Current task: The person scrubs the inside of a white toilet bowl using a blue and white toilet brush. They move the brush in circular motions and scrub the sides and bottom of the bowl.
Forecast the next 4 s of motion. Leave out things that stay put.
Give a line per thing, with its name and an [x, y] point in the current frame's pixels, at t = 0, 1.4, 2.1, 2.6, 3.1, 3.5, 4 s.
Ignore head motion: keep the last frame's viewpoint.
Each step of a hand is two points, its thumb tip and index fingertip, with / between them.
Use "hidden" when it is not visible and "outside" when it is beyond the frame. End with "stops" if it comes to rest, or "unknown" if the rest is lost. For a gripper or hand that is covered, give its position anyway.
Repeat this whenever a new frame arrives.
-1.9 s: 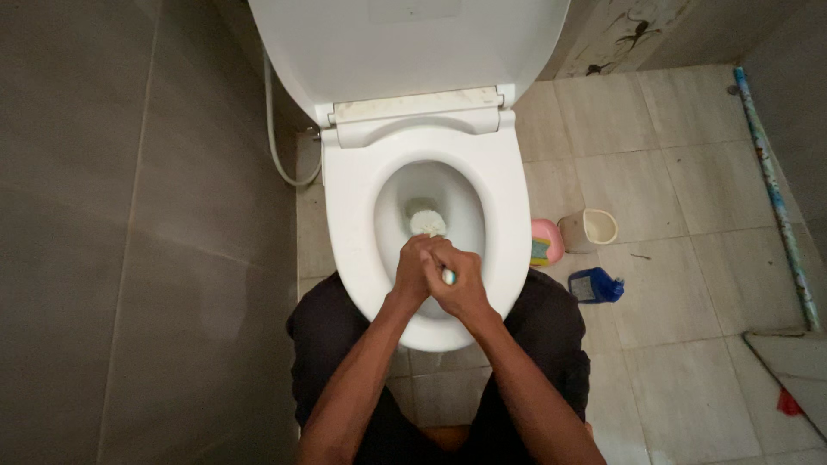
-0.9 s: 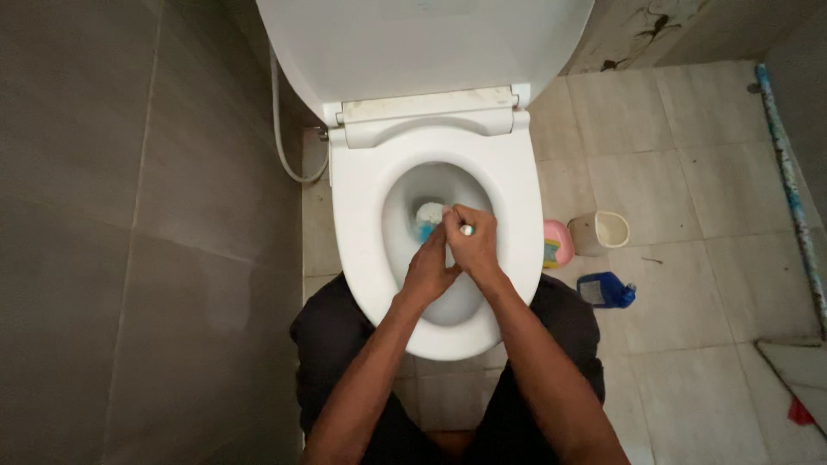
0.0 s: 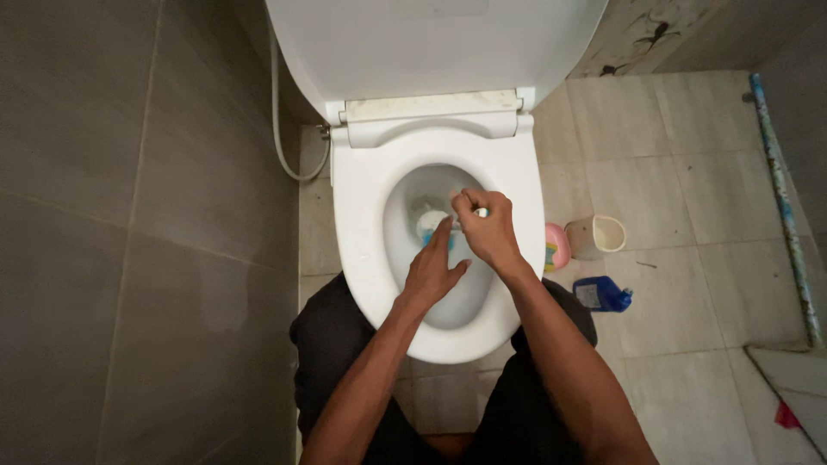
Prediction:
blue and white toilet brush: [441, 222] [441, 223] [447, 229] [441, 216] [453, 219] [439, 222] [452, 209]
left hand: [468, 265]/[445, 217] [468, 269]/[460, 221] [471, 261]/[469, 231] [439, 245]/[442, 247] [463, 250]/[466, 231] [441, 244]/[445, 245] [452, 243]/[456, 223]
right hand: [456, 195]/[471, 221] [462, 214]/[468, 234] [463, 233]/[470, 253] [435, 232]/[441, 238] [455, 238]/[463, 257] [437, 235]/[442, 241] [442, 243]/[453, 256]

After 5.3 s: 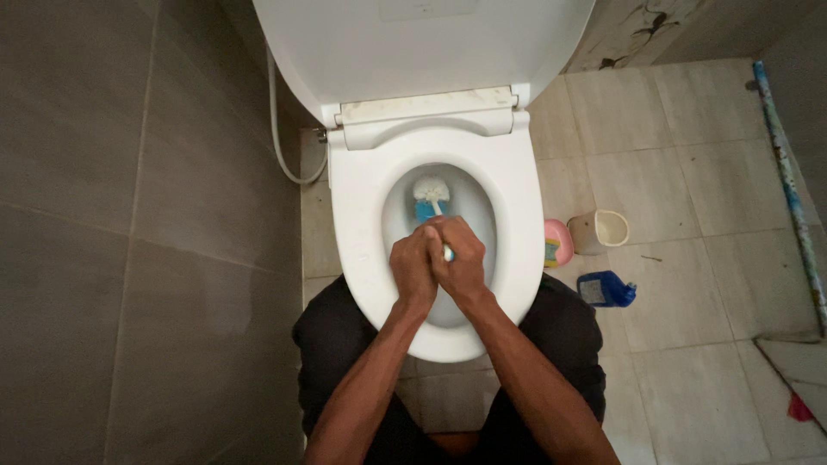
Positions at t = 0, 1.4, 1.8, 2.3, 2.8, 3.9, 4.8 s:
blue and white toilet brush: [437, 208] [432, 215] [431, 211] [430, 209] [431, 221] [430, 227] [428, 230]
left hand: [433, 230]/[440, 222] [445, 242]/[446, 224] [455, 245]/[452, 224] [456, 246]/[457, 223] [459, 254]/[457, 229] [450, 259]/[456, 239] [449, 255]/[455, 240]
right hand: [429, 230]/[432, 236] [450, 226]/[449, 244] [469, 232]/[456, 244] [480, 229]/[466, 249] [467, 232]/[459, 251] [453, 241]/[454, 263] [445, 246]/[443, 258]

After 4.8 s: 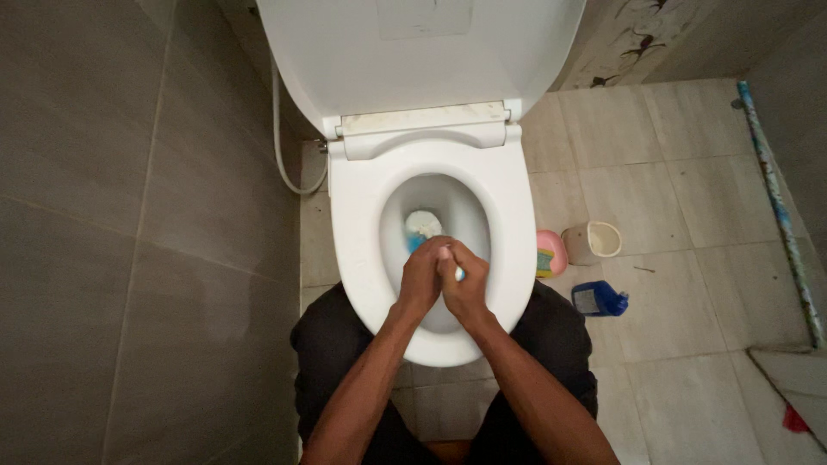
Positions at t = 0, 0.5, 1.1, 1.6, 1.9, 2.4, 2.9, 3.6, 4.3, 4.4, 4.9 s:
blue and white toilet brush: [426, 234] [417, 226] [428, 235] [416, 236] [416, 235] [426, 239] [408, 257] [420, 236] [417, 261] stops
left hand: [447, 259]/[453, 244] [448, 262]/[454, 238] [449, 260]/[458, 248] [454, 261]/[453, 253] [451, 262]/[454, 250] [455, 263]/[460, 251] [460, 265]/[458, 256] [456, 263]/[459, 249] [463, 282]/[454, 280] stops
right hand: [443, 249]/[441, 260] [471, 253]/[459, 273] [453, 247]/[447, 262] [476, 257]/[469, 284] [474, 252]/[470, 280] [469, 254]/[460, 273] [511, 240]/[496, 273] [491, 245]/[476, 274] [487, 281]/[479, 311] [490, 274]/[478, 304] [500, 277]/[487, 306]

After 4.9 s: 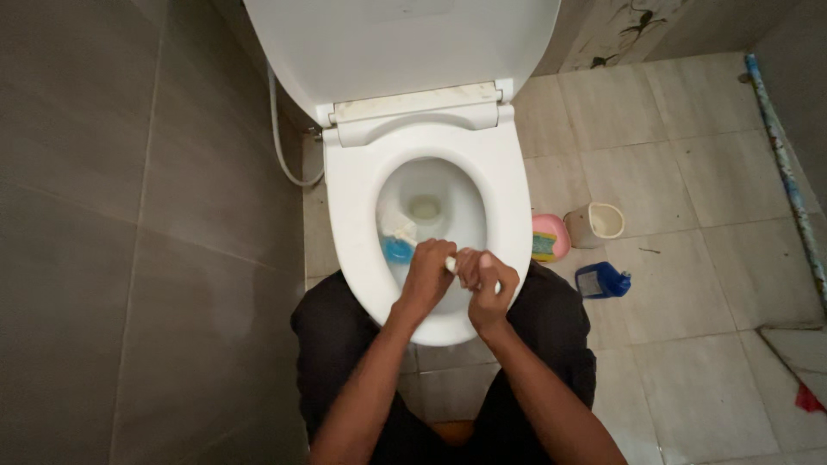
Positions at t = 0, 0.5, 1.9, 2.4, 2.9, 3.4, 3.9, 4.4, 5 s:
blue and white toilet brush: [410, 240] [407, 226] [410, 237] [408, 257] [408, 238] [410, 262] [412, 243] [410, 256] [408, 265]
left hand: [453, 266]/[451, 261] [458, 244]/[448, 251] [459, 258]/[450, 268] [458, 274]/[446, 284] [457, 256]/[447, 266] [458, 278]/[446, 291] [454, 273]/[451, 265] [457, 269]/[447, 280] [454, 285]/[445, 296]
right hand: [489, 256]/[478, 286] [491, 246]/[478, 274] [470, 269]/[462, 298] [464, 286]/[461, 315] [470, 266]/[463, 296] [461, 291]/[455, 312] [463, 270]/[459, 298] [468, 282]/[463, 310] [448, 302]/[446, 314]

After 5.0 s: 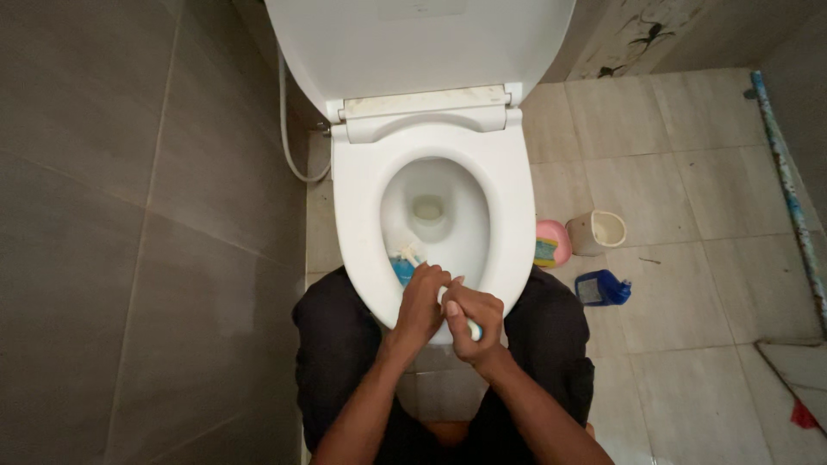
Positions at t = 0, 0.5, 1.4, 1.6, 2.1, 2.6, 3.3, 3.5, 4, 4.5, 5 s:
blue and white toilet brush: [413, 261] [415, 243] [420, 244] [423, 263] [423, 248] [429, 275] [433, 269] [437, 262] [444, 268] [448, 249] [456, 275]
left hand: [458, 284]/[448, 294] [464, 262]/[454, 272] [464, 268]/[452, 276] [467, 288]/[455, 291] [466, 277]/[453, 282] [473, 297]/[454, 313] [474, 286]/[457, 303] [469, 283]/[451, 292] [460, 316]/[460, 287] [452, 295]/[447, 264] [451, 310]/[459, 295]
right hand: [453, 299]/[449, 312] [470, 271]/[460, 296] [461, 276]/[454, 290] [454, 293]/[451, 306] [456, 275]/[455, 295] [446, 312]/[450, 327] [437, 292]/[437, 300] [436, 283]/[435, 285] [415, 304]/[415, 301] [404, 277]/[420, 298] [396, 316]/[413, 333]

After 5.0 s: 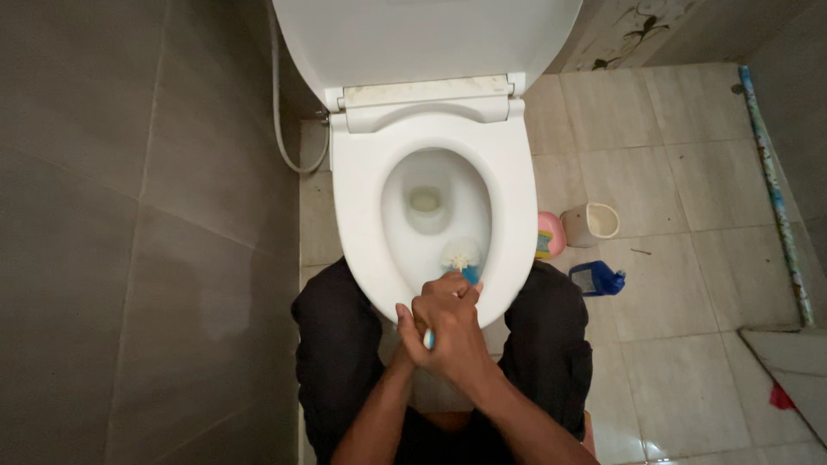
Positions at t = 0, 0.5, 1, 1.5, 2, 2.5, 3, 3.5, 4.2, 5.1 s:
blue and white toilet brush: [460, 267] [463, 234] [473, 255] [474, 237] [479, 242] [473, 223] [473, 227] [471, 213] [467, 206] [473, 219]
left hand: [453, 303]/[460, 288] [434, 269]/[461, 259] [472, 295]/[485, 276] [482, 274]/[482, 261] [481, 288]/[485, 262] [480, 268]/[479, 250] [482, 271]/[477, 244] [479, 258]/[473, 243] [481, 236]/[468, 241] [485, 258]/[491, 248]
right hand: [404, 310]/[421, 326] [405, 277]/[422, 295] [401, 299]/[423, 318] [404, 283]/[422, 299] [411, 289]/[432, 305] [404, 272]/[422, 285] [421, 273]/[437, 289] [418, 265]/[431, 276] [428, 261]/[443, 276] [435, 272]/[440, 277]

